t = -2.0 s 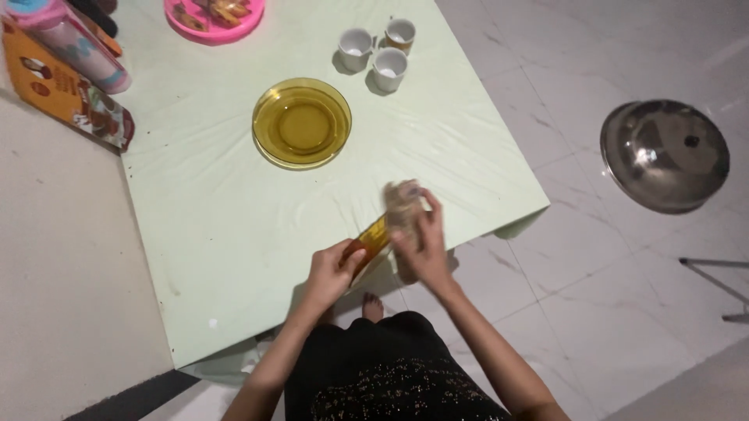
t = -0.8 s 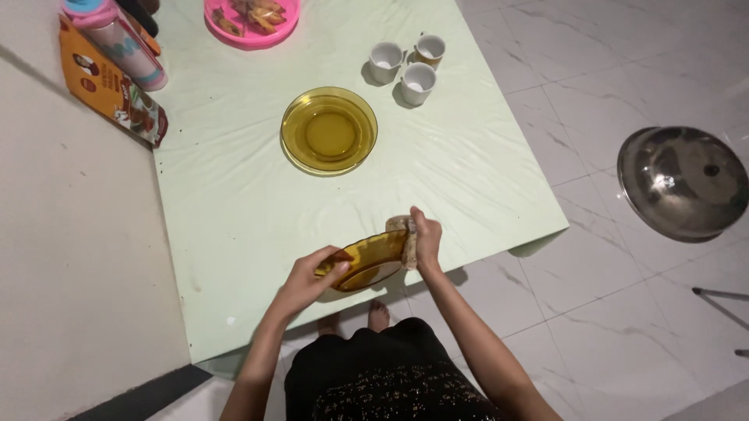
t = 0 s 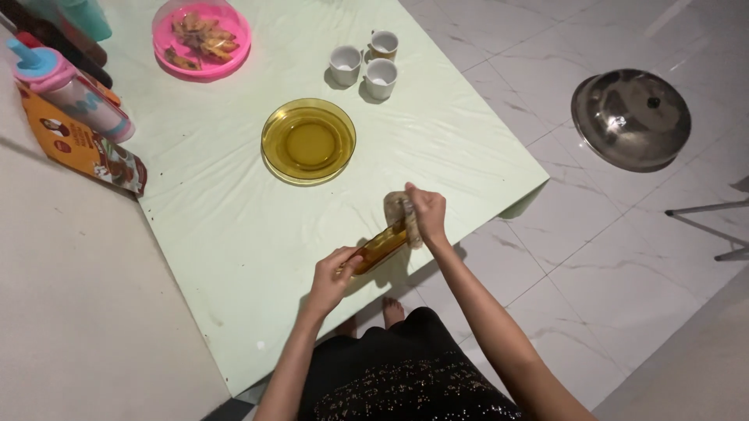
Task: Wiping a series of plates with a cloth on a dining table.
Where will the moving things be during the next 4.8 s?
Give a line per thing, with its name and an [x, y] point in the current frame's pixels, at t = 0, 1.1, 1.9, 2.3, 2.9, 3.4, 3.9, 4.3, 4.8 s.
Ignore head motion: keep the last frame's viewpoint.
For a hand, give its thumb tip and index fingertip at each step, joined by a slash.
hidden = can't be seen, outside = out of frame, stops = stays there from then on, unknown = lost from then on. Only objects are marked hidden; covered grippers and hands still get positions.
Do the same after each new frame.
amber glass plate with fluted rim: [379, 248] [366, 266] [362, 268] [377, 250] [380, 245] [380, 230] [423, 224] [414, 226] [398, 220]
folded floral cloth: [403, 215] [371, 232] [410, 235] [388, 221] [419, 210] [404, 220] [442, 236] [509, 211] [540, 201]
left hand: [359, 258]/[362, 249] [357, 257]/[359, 248] [324, 263]/[331, 257] [379, 249]/[377, 230] [351, 253]/[355, 253] [370, 259]/[368, 248] [427, 264]/[420, 251] [408, 270]/[417, 248] [434, 258]/[434, 232]
right hand: [406, 186]/[410, 210] [369, 200]/[375, 220] [423, 210]/[413, 215] [393, 183]/[394, 209] [429, 185]/[418, 197] [413, 226]/[405, 221] [453, 226]/[436, 229] [534, 216]/[503, 200] [578, 225]/[541, 196]

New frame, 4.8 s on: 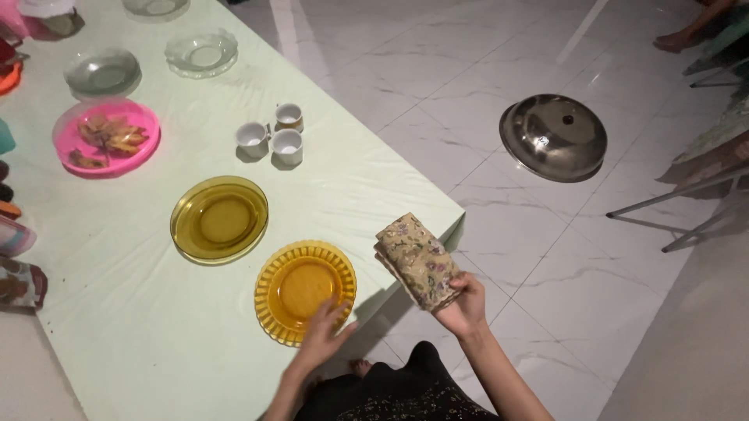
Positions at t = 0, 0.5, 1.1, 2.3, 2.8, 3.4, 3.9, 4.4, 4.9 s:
folded floral cloth: [418, 261] [400, 274] [394, 257] [356, 252] [361, 264] [369, 276] [376, 262] stops
left hand: [346, 330]/[345, 301] [373, 265]/[402, 258] [388, 272]/[391, 254] [351, 255]/[360, 247] [349, 243]/[353, 235] [368, 259]/[366, 226] [365, 271]/[367, 252] [355, 272]/[363, 259] [360, 273]/[369, 254]
right hand: [455, 281]/[420, 255] [429, 305]/[432, 268] [405, 291]/[424, 250] [366, 303]/[354, 275] [401, 271]/[405, 243] [394, 266]/[389, 252] [396, 267]/[394, 255] [391, 265]/[389, 256] [381, 265]/[381, 254]

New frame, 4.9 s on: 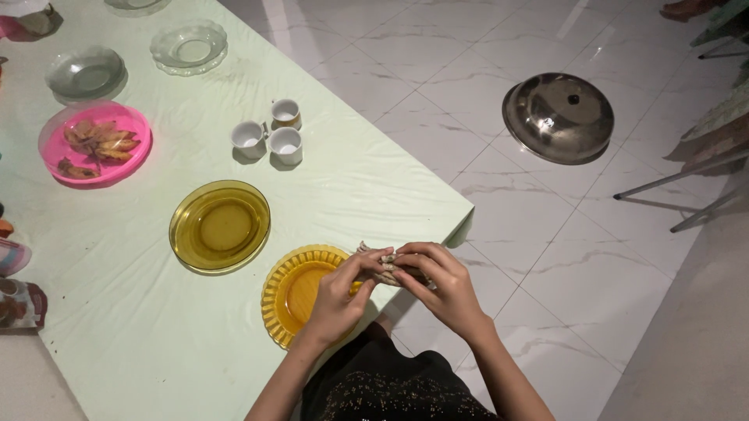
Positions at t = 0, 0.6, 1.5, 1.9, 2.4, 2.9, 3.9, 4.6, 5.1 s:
folded floral cloth: [390, 265] [388, 270] [397, 295] [391, 285] [369, 314] [331, 286] [262, 320] [280, 274] [291, 279]
left hand: [375, 282]/[383, 262] [382, 279]/[383, 266] [397, 285]/[390, 263] [379, 294]/[376, 280] [338, 282]/[345, 269] [289, 339]/[253, 308] [286, 348]/[263, 307] [300, 340]/[273, 298] [298, 345]/[290, 295]
right hand: [398, 274]/[397, 262] [405, 269]/[404, 260] [394, 274]/[396, 258] [419, 255]/[419, 247] [393, 275]/[368, 272] [331, 304]/[337, 263] [264, 338]/[258, 307] [285, 284]/[266, 261] [283, 280]/[283, 262]

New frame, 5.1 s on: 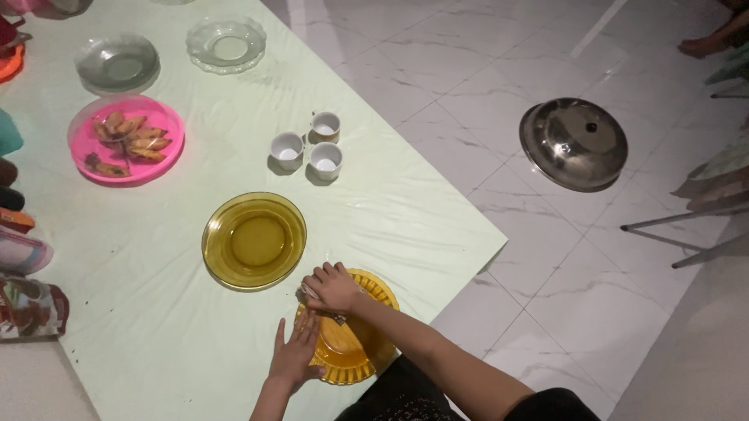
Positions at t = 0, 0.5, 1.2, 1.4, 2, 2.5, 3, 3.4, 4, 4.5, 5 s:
folded floral cloth: [316, 301] [329, 285] [371, 310] [341, 315] [352, 350] [333, 314] [341, 362] [390, 326] [347, 277] [377, 301] [344, 288]
left hand: [321, 373]/[315, 318] [321, 380]/[313, 320] [326, 384]/[294, 313] [324, 388]/[290, 314] [324, 387]/[287, 313] [319, 387]/[288, 315] [320, 378]/[288, 312] [323, 389]/[290, 315] [322, 382]/[290, 313] [289, 333]/[292, 322] [291, 336]/[299, 329]
right hand: [308, 302]/[308, 282] [319, 289]/[326, 266] [361, 316]/[379, 286] [330, 332]/[340, 295] [359, 386]/[338, 351] [331, 339]/[325, 306] [350, 383]/[330, 361] [397, 345]/[375, 327] [334, 306]/[317, 284] [371, 326]/[356, 296] [331, 307]/[325, 275]

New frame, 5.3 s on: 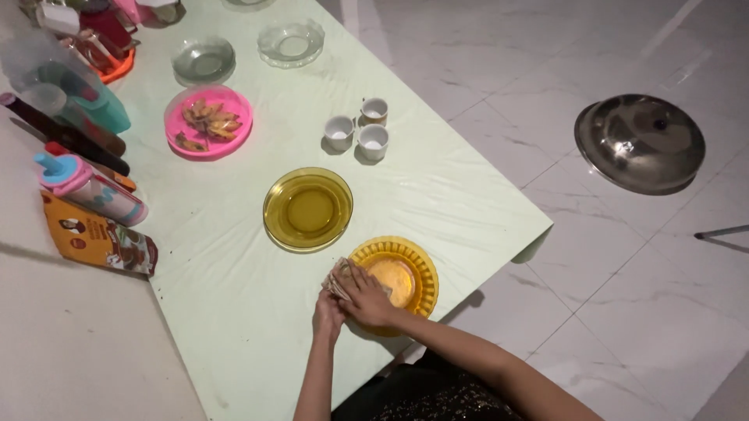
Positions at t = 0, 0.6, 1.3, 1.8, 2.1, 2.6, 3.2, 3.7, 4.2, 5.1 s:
folded floral cloth: [348, 280] [350, 295] [387, 237] [398, 240] [376, 256] [369, 308] [431, 274] [377, 287] [428, 279] [383, 313]
left hand: [331, 288]/[343, 285] [328, 285]/[344, 282] [343, 291]/[346, 283] stops
right hand: [343, 306]/[334, 273] [352, 316]/[336, 289] [381, 261]/[371, 234] [397, 265]/[381, 235] [374, 278]/[356, 256] [373, 329]/[354, 305] [433, 296]/[414, 278] [378, 305]/[366, 283] [429, 300]/[410, 281] [384, 331]/[367, 309]

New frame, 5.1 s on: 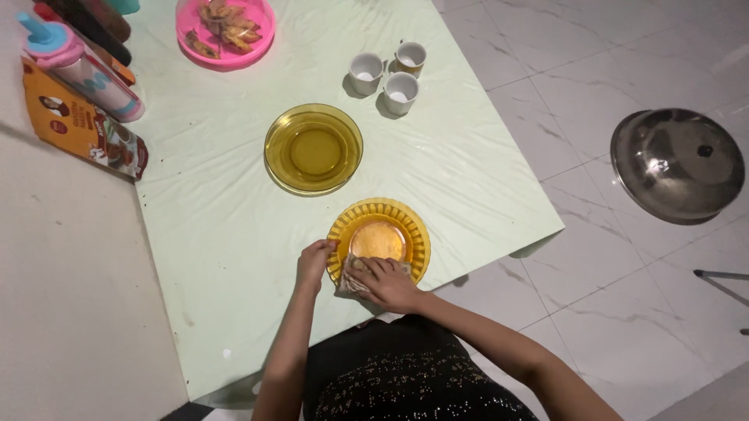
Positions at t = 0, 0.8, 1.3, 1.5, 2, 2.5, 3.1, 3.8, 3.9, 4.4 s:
folded floral cloth: [363, 276] [379, 201] [351, 213] [336, 239] [346, 281] [358, 215] [417, 232] [352, 275] [354, 251] [405, 258]
left hand: [332, 244]/[336, 243] [325, 241]/[336, 245] [315, 237]/[332, 241] [295, 235]/[317, 234] [301, 233]/[326, 235] [319, 238]/[330, 239] [329, 246]/[333, 241] stops
right hand: [360, 294]/[348, 269] [367, 226]/[362, 196] [342, 229]/[338, 202] [331, 255]/[320, 229] [349, 303]/[327, 280] [355, 243]/[343, 213] [415, 248]/[410, 222] [348, 291]/[347, 260] [347, 271]/[348, 241] [400, 268]/[397, 242]

